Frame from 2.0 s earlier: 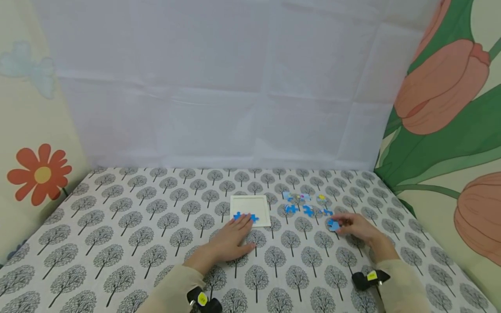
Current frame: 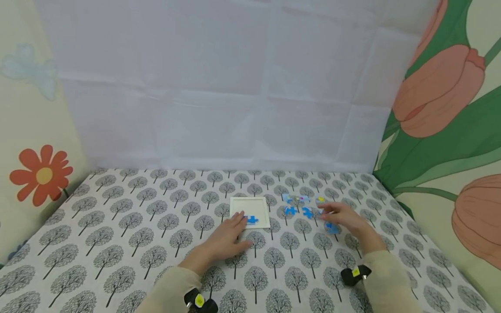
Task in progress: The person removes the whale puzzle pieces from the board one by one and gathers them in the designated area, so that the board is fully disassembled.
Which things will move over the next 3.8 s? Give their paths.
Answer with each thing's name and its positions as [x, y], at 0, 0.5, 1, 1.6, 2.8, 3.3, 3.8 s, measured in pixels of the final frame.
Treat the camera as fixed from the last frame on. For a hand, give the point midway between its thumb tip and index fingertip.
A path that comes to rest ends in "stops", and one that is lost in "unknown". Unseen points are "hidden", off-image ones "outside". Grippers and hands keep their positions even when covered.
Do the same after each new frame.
right hand: [301, 210] [268, 204] [241, 210] [236, 216] stops

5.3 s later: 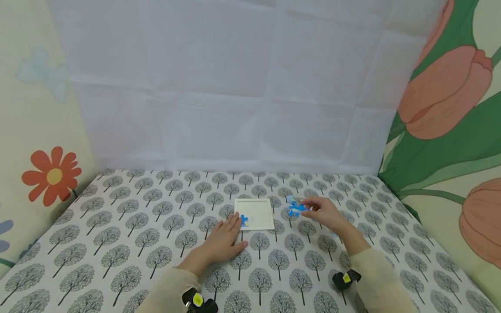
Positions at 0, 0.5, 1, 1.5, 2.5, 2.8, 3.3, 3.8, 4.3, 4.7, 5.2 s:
blue edge puzzle piece: [298, 207] [313, 216] [316, 220] [318, 225] stops
right hand: [283, 207] [297, 216] [301, 220] [303, 224] [301, 227] [301, 226] [294, 216] [262, 207] [240, 206] [232, 208] [230, 214]

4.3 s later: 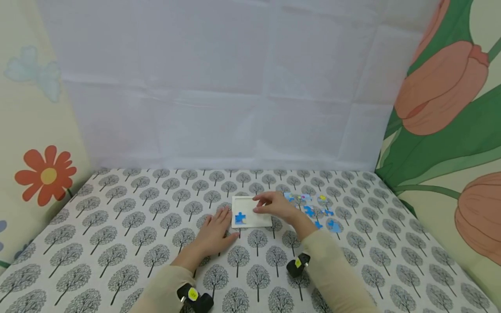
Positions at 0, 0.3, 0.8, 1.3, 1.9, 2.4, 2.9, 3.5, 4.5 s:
blue corner puzzle piece: [240, 218] [240, 218] [240, 218] [240, 218] [240, 217] [240, 216] [241, 217] [248, 211] [285, 209]
right hand: [237, 204] [229, 206] [228, 212] [227, 217] [225, 218] [226, 217] [226, 217] [234, 212] [270, 210]

